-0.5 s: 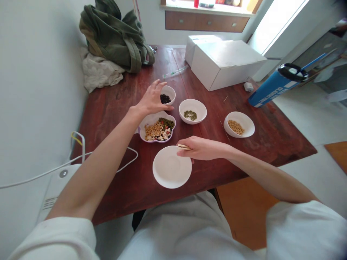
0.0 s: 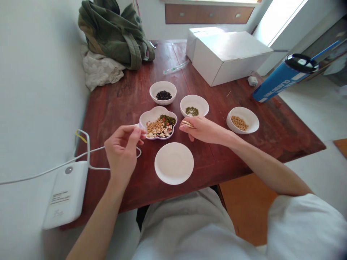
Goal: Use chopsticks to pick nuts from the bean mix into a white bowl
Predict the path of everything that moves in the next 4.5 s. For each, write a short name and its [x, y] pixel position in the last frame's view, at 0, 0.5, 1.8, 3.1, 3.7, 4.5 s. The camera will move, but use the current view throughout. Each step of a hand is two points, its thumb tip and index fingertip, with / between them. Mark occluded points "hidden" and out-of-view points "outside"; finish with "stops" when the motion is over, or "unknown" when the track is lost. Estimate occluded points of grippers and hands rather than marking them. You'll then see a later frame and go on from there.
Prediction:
purple flower-shaped dish of bean mix: [158, 123] [158, 123] [157, 137] hidden [158, 134] [158, 133]
pair of wooden chopsticks: [187, 124] [178, 121] [189, 124] [200, 127] [211, 134] [218, 135]
pale peeled peanut: hidden hidden hidden hidden [160, 149] [175, 160]
left hand: [141, 126]/[143, 130] [146, 138]/[143, 132] [136, 133]/[144, 136] unknown
right hand: [179, 128]/[187, 134] [172, 122]/[179, 128] [178, 126]/[190, 132] [225, 94]/[208, 129] [226, 109]/[207, 144] [230, 118]/[223, 147]

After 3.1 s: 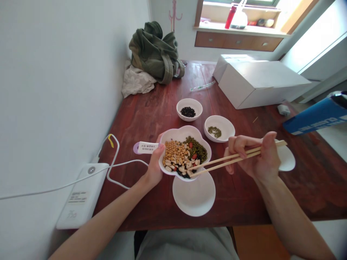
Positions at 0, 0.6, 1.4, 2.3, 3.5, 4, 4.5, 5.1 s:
pair of wooden chopsticks: [237, 157] [262, 176] [267, 177] [226, 188] [224, 183] [226, 181] [227, 185] [228, 178]
pale peeled peanut: hidden [194, 174] [207, 188] [185, 190] hidden [198, 189] stops
right hand: [278, 130]/[247, 162] [296, 157]/[250, 184] [294, 166]/[270, 192] [210, 204]/[212, 197] [223, 186]/[205, 184] [227, 180]/[205, 182] [228, 193]/[209, 188] [240, 175]/[213, 184]

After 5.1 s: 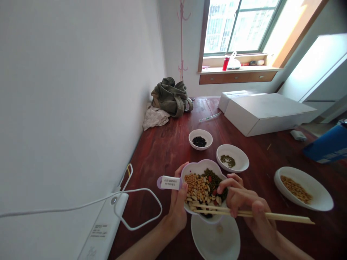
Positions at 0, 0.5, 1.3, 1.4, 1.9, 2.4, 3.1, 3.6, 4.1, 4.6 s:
pair of wooden chopsticks: [249, 214] [266, 213] [256, 205] [256, 202] [261, 210] [257, 220] [257, 219] [255, 208] [262, 207] [276, 194]
left hand: [183, 182]/[186, 167] [183, 180]/[184, 165] [181, 180]/[184, 164] [181, 179]/[184, 165] [180, 178]/[183, 166] [180, 179]/[182, 166] [180, 178]/[182, 166] [180, 178]/[181, 164] [176, 177]/[179, 165] [179, 177]/[181, 165]
right hand: [260, 210]/[235, 221] [277, 207]/[247, 220] [262, 199]/[248, 207] [263, 197]/[246, 205] [295, 210]/[254, 215] [259, 219]/[239, 224] [266, 217]/[246, 224] [262, 200]/[245, 217] [285, 193]/[264, 217] [280, 184]/[265, 203]

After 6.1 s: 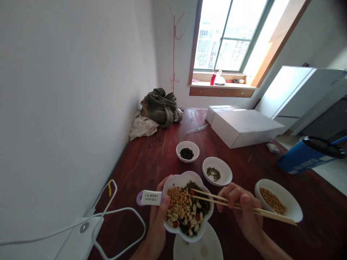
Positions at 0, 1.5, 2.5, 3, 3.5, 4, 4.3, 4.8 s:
pair of wooden chopsticks: [242, 207] [241, 211] [239, 213] [240, 212] [244, 217] [246, 217] [244, 221] [247, 225]
red-skinned peanut: [192, 192] hidden [192, 227] [192, 255] stops
right hand: [245, 195]/[231, 212] [246, 202]/[233, 219] [244, 196]/[237, 225] [254, 194]/[242, 224] [245, 206]/[236, 231] [255, 203]/[244, 233] [244, 211]/[237, 236] [257, 217]/[242, 241]

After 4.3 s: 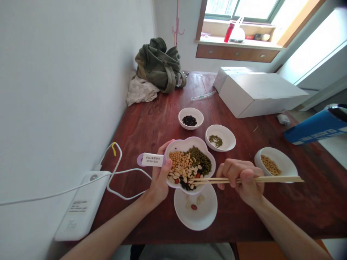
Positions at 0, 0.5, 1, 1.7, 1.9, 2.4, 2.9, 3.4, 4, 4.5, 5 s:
pair of wooden chopsticks: [245, 180] [248, 183] [242, 189] [245, 176] [242, 178] [246, 175] [244, 184] [243, 185] [240, 191] [247, 187] [246, 187]
red-skinned peanut: [198, 176] [198, 176] [198, 176] [198, 176] [198, 176] [193, 180] [199, 202] stops
left hand: [168, 158]/[169, 142] [169, 157]/[172, 143] [171, 158]/[173, 143] [169, 157]/[172, 143] [170, 158]/[172, 143] [169, 158]/[170, 143] [171, 158]/[172, 142] [171, 158]/[172, 143] [177, 159]/[175, 144] [173, 156]/[174, 147] [173, 157]/[173, 148]
right hand: [248, 172]/[233, 191] [262, 177]/[239, 195] [241, 187]/[225, 198] [261, 163]/[239, 188] [246, 166]/[231, 186] [254, 161]/[240, 186] [248, 176]/[229, 188] [253, 180]/[232, 193] [243, 191]/[222, 198] [261, 179]/[236, 198] [250, 178]/[230, 194]

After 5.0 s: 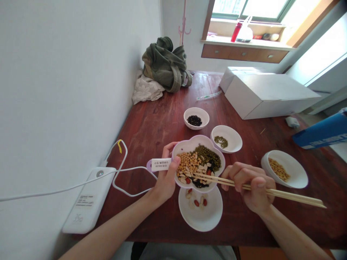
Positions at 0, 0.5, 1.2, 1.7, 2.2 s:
pair of wooden chopsticks: [256, 189] [263, 192] [259, 183] [250, 195] [247, 203]
right hand: [260, 180]/[238, 196] [275, 184]/[245, 198] [270, 171]/[248, 192] [260, 192]/[236, 201] [248, 204]/[229, 204]

